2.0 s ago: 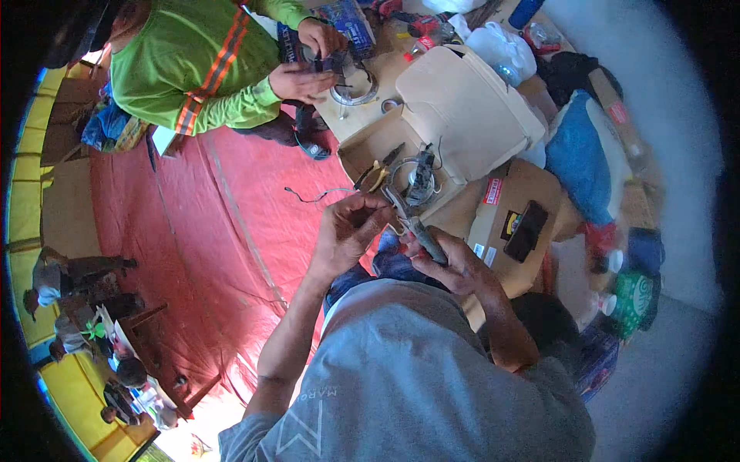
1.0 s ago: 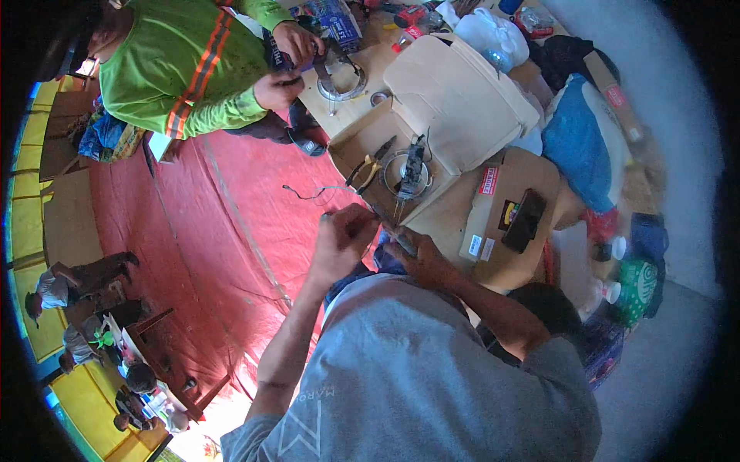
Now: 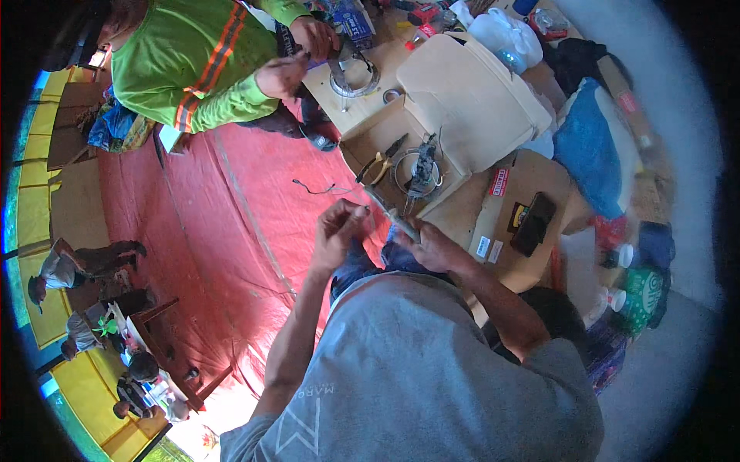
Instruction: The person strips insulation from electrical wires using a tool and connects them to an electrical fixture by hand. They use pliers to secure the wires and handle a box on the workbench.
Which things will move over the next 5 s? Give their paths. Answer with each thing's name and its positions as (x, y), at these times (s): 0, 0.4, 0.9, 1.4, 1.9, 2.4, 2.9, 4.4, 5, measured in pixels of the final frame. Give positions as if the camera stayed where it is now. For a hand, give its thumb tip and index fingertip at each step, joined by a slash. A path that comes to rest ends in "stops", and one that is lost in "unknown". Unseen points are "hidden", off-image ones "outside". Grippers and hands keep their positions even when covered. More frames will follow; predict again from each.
pliers with red and grey handles: (393, 217) (388, 225) (393, 211) (417, 239) (447, 238) (465, 249) stops
short green electrical wire: (362, 232) (361, 247) (355, 252) (349, 246) (396, 195) (430, 171) (442, 171) (434, 186) (431, 185)
left hand: (363, 209)/(365, 214) (360, 206)/(360, 217) (354, 205)/(358, 212) (336, 198)/(346, 198) (394, 185)/(398, 176) (421, 171)/(426, 164) (433, 169)/(438, 164) (438, 195)/(441, 186) (432, 185)/(434, 179)
right hand: (398, 237)/(400, 228) (396, 249)/(392, 242) (406, 227)/(411, 217) (441, 267)/(448, 251) (445, 259)/(456, 247) (456, 180)/(450, 162) (466, 188)/(460, 179) (444, 178)/(452, 172) (447, 176)/(438, 172)

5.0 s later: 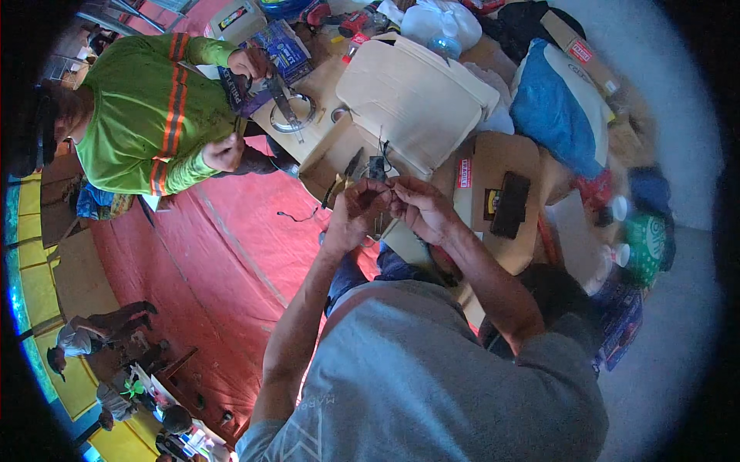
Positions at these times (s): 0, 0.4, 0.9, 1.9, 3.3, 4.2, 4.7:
short green electrical wire: (387, 196) (390, 194) (360, 241) (392, 206) (390, 203) (394, 205) (384, 210)
left hand: (388, 196)/(389, 189) (391, 189)/(392, 183) (382, 188)/(384, 181) (392, 207)/(393, 197) (386, 205)/(389, 197) (390, 209)/(391, 198) (380, 211)/(387, 203)
right hand: (401, 183)/(392, 181) (405, 182)/(404, 176) (399, 195)/(389, 181) (403, 192)/(403, 190) (400, 207)/(400, 193) (400, 202)/(402, 192) (392, 213)/(400, 208)

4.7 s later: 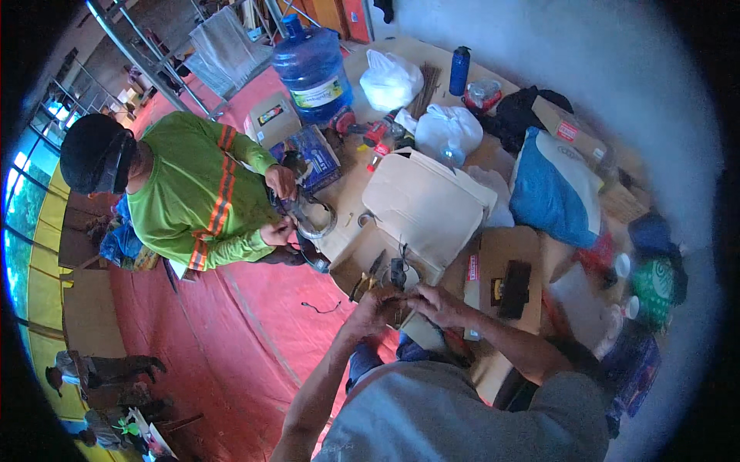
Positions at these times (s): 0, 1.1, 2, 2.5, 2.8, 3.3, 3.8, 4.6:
pliers with red and grey handles: (451, 338) (451, 338) (441, 324) (451, 324) (439, 316) (419, 299) (419, 298) (439, 301)
short green electrical wire: (404, 300) (402, 296) (392, 309) (387, 307) (388, 314) (384, 319) (385, 321) (385, 327)
left hand: (400, 301)/(405, 295) (399, 298)/(400, 292) (395, 283)/(399, 278) (390, 279)/(395, 278) (390, 282)/(396, 280) (392, 281)/(397, 282) (396, 285)/(399, 283) (388, 280)/(394, 278)
right hand: (410, 302)/(417, 299) (406, 294)/(412, 288) (444, 333)/(449, 318) (449, 331)/(452, 320) (436, 332)/(433, 326) (423, 329)/(423, 313) (422, 329)/(428, 320) (437, 317)/(427, 305)

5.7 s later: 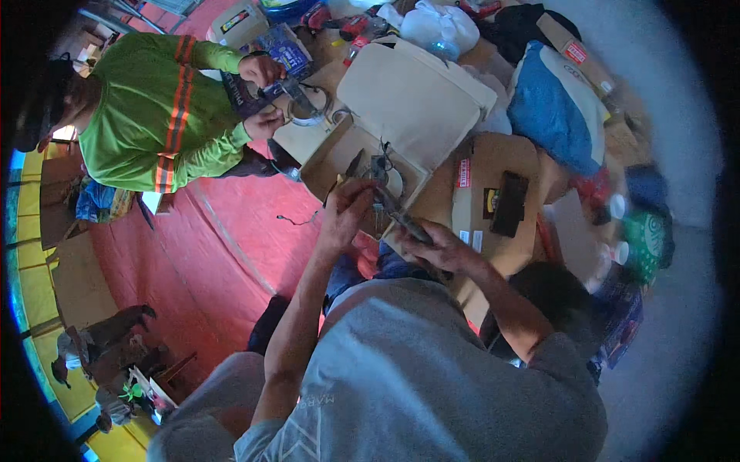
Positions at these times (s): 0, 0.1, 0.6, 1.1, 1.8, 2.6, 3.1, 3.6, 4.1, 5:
pliers with red and grey handles: (400, 216) (404, 222) (402, 209) (400, 211) (403, 221) (407, 215) (416, 211) (409, 215) (418, 222) (425, 221)
short green electrical wire: (373, 208) (374, 204) (363, 233) (364, 245) (375, 211) (366, 179) (366, 174) (368, 183) (388, 202) (387, 203)
left hand: (369, 189)/(375, 183) (370, 187)/(377, 182) (368, 190)/(368, 185) (372, 192)/(370, 189) (373, 206)/(376, 200) (371, 204)/(373, 193) (371, 202)/(367, 182) (375, 198)/(376, 196) (397, 205)/(390, 191) (413, 205)/(413, 201)
right hand: (405, 243)/(402, 240) (415, 254)/(407, 248) (410, 236)/(403, 223) (406, 241)/(410, 230) (403, 243)/(414, 232) (414, 245)/(418, 237) (421, 237)/(422, 232) (416, 243)/(416, 237) (419, 255)/(432, 250) (427, 254)/(442, 240)

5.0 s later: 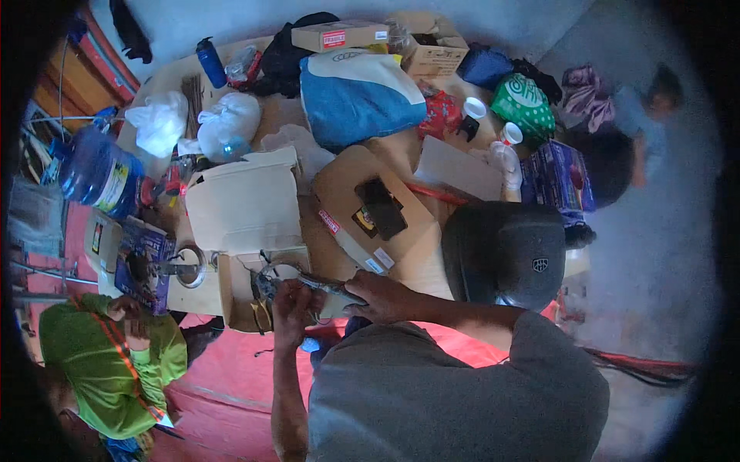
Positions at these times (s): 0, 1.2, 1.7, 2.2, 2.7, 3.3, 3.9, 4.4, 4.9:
pliers with red and grey handles: (327, 288) (333, 287) (341, 278) (341, 277) (336, 276) (327, 274) stops
left hand: (307, 287)/(306, 283) (314, 282)/(313, 284) (314, 298)/(310, 288) (323, 306)/(311, 288) (298, 335)/(292, 320) outside/(327, 455) outside/(365, 444) outside/(346, 433) (189, 335)/(190, 321)
right hand: (350, 308)/(352, 288) (348, 308)/(351, 291) (346, 295)/(348, 275) (355, 283)/(345, 266) (336, 268)/(329, 256) (343, 278)/(330, 261) (341, 281)/(331, 262) stops

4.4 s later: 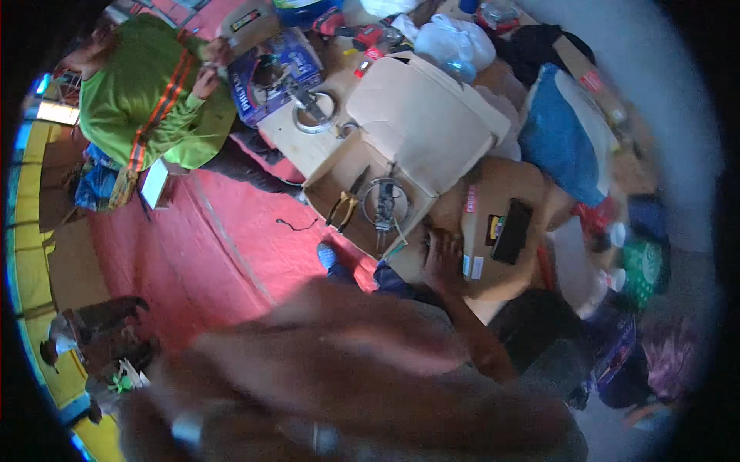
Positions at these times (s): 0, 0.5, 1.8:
small roll of black electrical tape: (347, 131) (347, 131) (331, 131)
left hand: outside/(503, 449) (297, 171)/(309, 159) (333, 143)/(332, 134)

